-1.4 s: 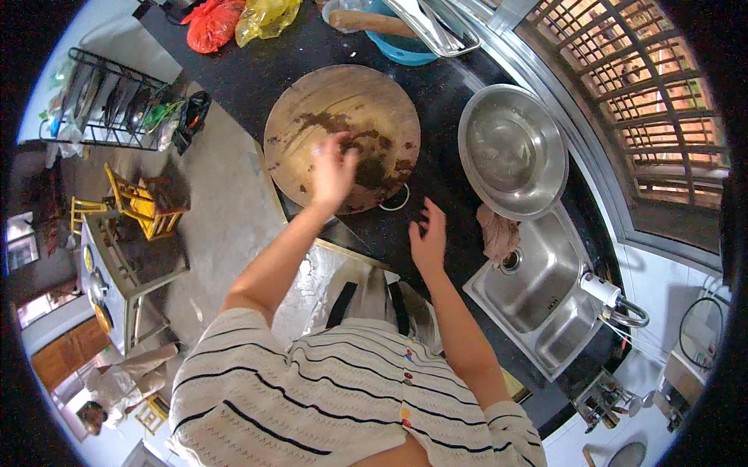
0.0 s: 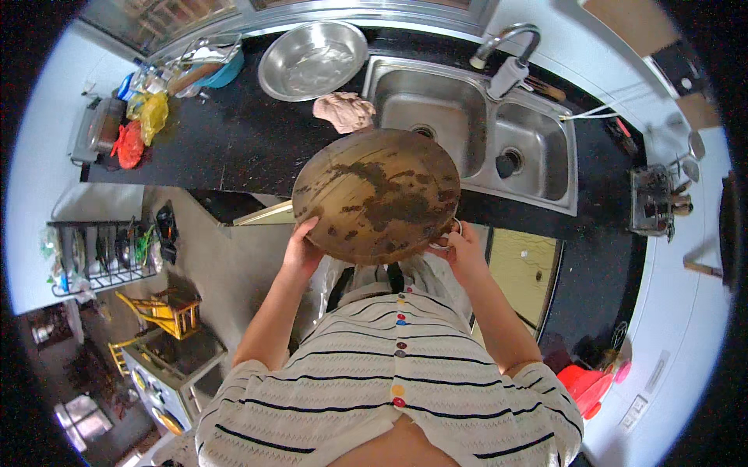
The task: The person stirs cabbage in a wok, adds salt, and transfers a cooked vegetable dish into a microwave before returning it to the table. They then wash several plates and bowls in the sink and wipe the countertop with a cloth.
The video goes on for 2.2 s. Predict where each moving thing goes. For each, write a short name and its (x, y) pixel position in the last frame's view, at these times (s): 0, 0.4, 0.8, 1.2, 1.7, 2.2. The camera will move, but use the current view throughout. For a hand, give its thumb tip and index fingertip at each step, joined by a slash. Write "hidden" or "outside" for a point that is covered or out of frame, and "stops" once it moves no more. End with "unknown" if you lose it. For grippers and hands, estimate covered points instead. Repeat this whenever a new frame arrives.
round wooden cutting board: (376, 195) (431, 186) (439, 174) (452, 164) (451, 165) (452, 156)
pink dishcloth: (344, 112) (344, 112) (344, 112) (344, 112) (350, 114) (498, 174)
left hand: (313, 218)/(320, 210) (377, 191)/(379, 185) (393, 188)/(390, 182) (374, 173)/(339, 172) (350, 114)/(334, 111) (498, 182)/(501, 165)
right hand: (447, 238)/(448, 229) (495, 228)/(493, 220) (505, 207)/(501, 198) (508, 188)/(507, 181) (512, 212)/(509, 199) (506, 207)/(504, 196)

